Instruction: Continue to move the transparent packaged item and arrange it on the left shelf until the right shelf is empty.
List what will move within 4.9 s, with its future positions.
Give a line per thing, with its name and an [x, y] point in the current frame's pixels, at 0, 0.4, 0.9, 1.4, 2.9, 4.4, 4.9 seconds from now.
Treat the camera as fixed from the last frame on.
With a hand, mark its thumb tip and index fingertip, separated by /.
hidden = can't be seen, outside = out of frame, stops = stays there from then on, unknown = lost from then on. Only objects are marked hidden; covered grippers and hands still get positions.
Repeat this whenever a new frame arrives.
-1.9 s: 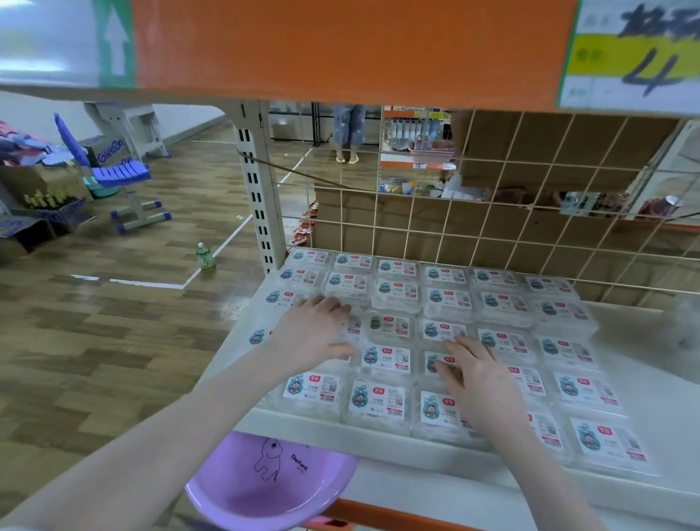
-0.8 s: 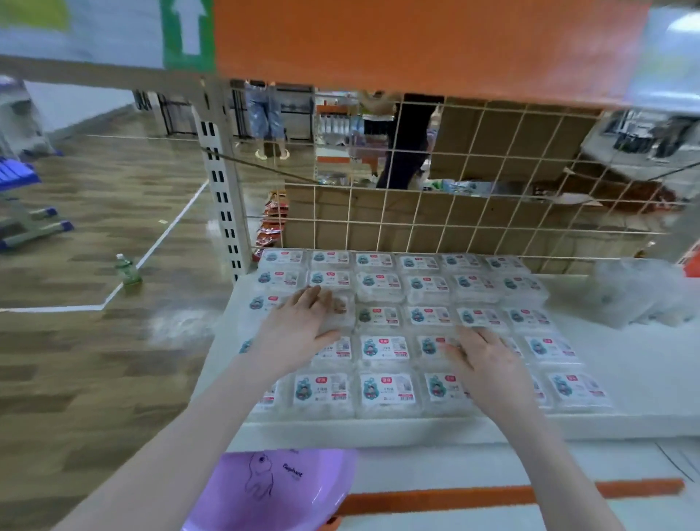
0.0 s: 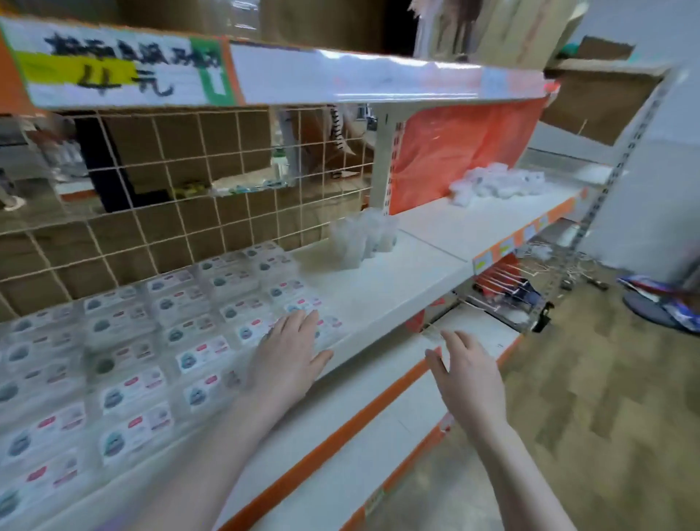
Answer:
clear plastic box with label: hidden [466, 200] [466, 200] [466, 200] [471, 209] [481, 214] [488, 218]
clear plastic box with green-marked label: hidden hidden hidden hidden [491, 189] [501, 184] [498, 202]
left hand: [334, 341]/[317, 300] [505, 302]/[487, 273] [538, 249]/[523, 230] [514, 203]/[501, 189] [482, 209]/[466, 198] [492, 212]/[476, 201] [502, 218]/[483, 204]
right hand: [430, 347]/[443, 328] [574, 314]/[582, 302] [600, 264]/[605, 255] [563, 208]/[567, 204] [490, 178]/[490, 175] [510, 188]/[502, 173] [510, 203]/[498, 189]

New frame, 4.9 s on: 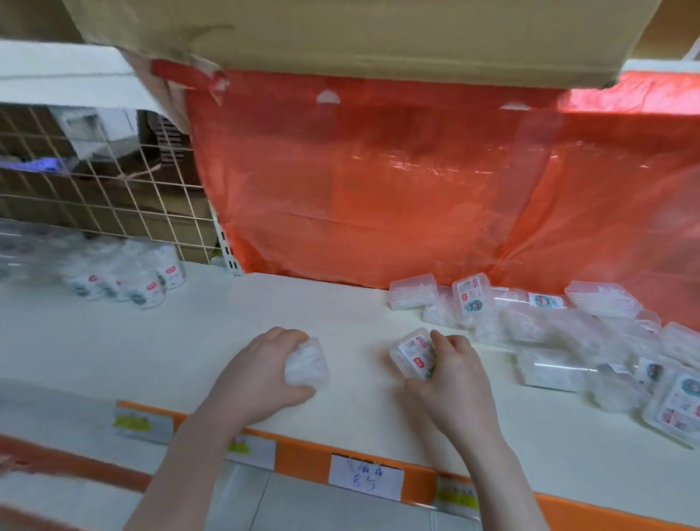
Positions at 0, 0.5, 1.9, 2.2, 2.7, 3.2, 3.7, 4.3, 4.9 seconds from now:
clear plastic box with label: [305, 363] [9, 414] outside outside outside outside outside stops
clear plastic box with green-marked label: [416, 355] [138, 385] outside outside outside outside outside outside outside
left hand: [316, 382]/[313, 329] [3, 440]/[19, 372] outside outside outside outside outside outside outside
right hand: [412, 372]/[427, 327] [108, 409]/[135, 362] outside outside outside outside outside outside outside

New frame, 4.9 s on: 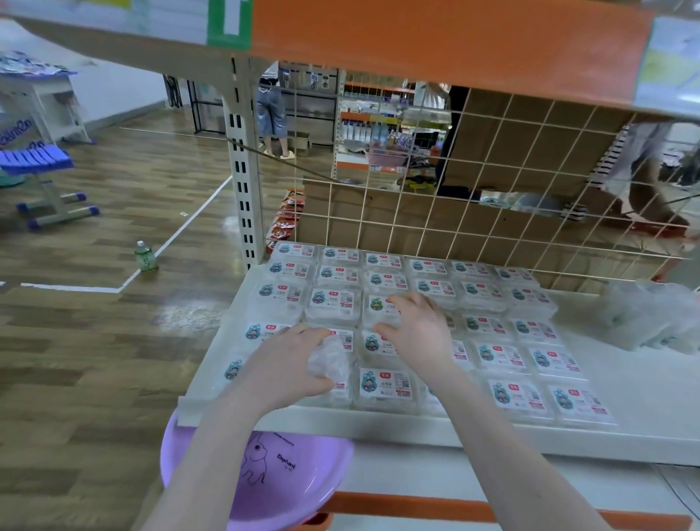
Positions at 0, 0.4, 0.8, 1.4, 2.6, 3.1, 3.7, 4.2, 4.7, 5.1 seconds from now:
clear plastic box with label: [329, 359] [328, 362] [355, 355] [462, 368] [474, 369] [456, 359] [461, 361] [469, 366] [472, 372] [454, 327]
left hand: [337, 374]/[334, 321] [335, 376]/[337, 322] [364, 373]/[358, 316] [470, 386]/[448, 329] [475, 347]/[473, 331] [463, 362]/[446, 325] [460, 389]/[474, 334] [493, 388]/[458, 327] [464, 390]/[478, 339] [470, 344]/[447, 308]
right hand: [375, 319]/[389, 298] [377, 316]/[390, 293] [445, 330]/[452, 313] [532, 358]/[529, 344] [536, 363]/[534, 356] [536, 363]/[534, 356] [534, 370]/[537, 358] [534, 366]/[533, 353] stops

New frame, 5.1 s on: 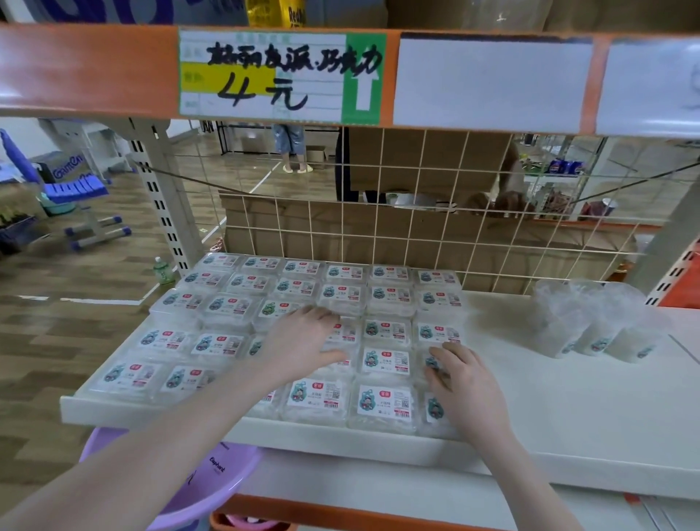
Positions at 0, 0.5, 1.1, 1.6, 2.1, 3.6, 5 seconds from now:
left hand: [353, 348]/[342, 312] [351, 334]/[341, 301] [352, 339]/[349, 310] [468, 388]/[462, 344] outside outside outside
right hand: [430, 372]/[433, 358] [428, 377]/[434, 363] [453, 375]/[466, 369] [622, 507]/[654, 508] outside outside outside

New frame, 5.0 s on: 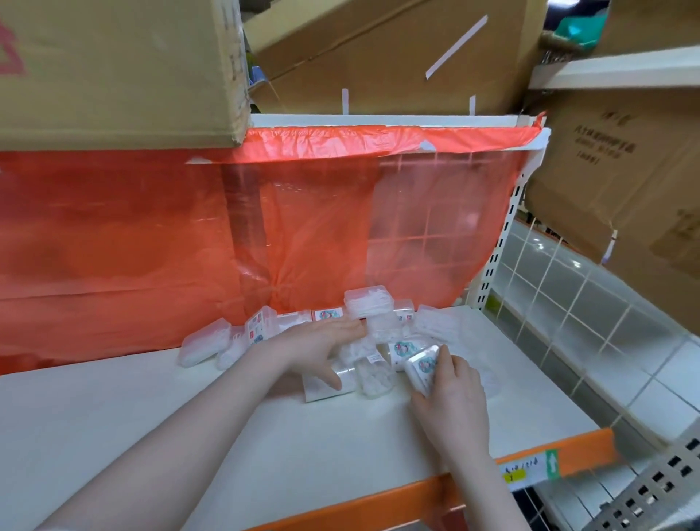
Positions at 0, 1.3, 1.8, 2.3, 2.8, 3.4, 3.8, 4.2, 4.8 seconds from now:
clear plastic box with label: [354, 345] [286, 366] [44, 504] outside hidden outside outside outside outside
clear plastic box with label: [424, 369] [391, 371] [216, 454] outside outside outside outside outside outside
left hand: [339, 380]/[365, 323] [295, 391]/[281, 354] outside/[64, 447] outside unknown
right hand: [423, 392]/[441, 348] [392, 392]/[397, 349] [199, 487]/[221, 423] outside outside outside outside outside outside

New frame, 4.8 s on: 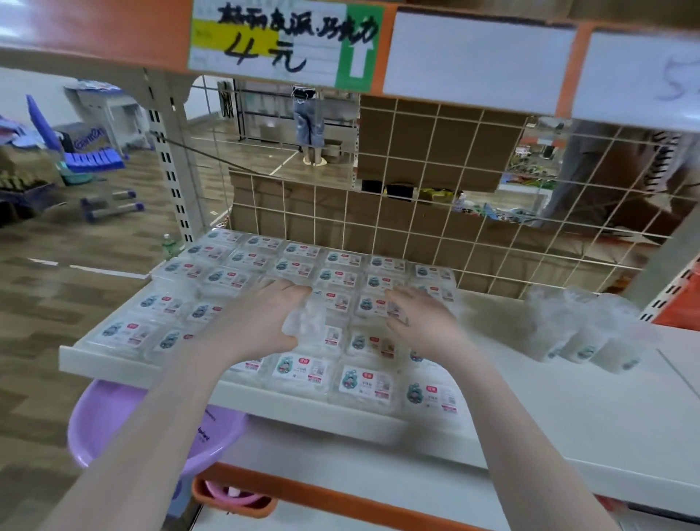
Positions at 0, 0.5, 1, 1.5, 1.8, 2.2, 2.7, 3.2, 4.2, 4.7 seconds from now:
clear plastic box with label: [305, 321] [383, 338] [437, 365] [437, 356] [433, 368] [431, 350] [430, 359] [424, 361] [429, 383] [433, 335]
left hand: [296, 330]/[315, 280] [372, 349]/[389, 299] [441, 383]/[437, 332] [444, 358]/[441, 333] [442, 346]/[446, 329] [441, 357]/[436, 314] [433, 379]/[441, 322] [401, 382]/[450, 339] [411, 392]/[460, 356] [449, 363]/[445, 320]
right hand: [387, 312]/[382, 285] [484, 358]/[481, 329] [513, 386]/[515, 373] stops

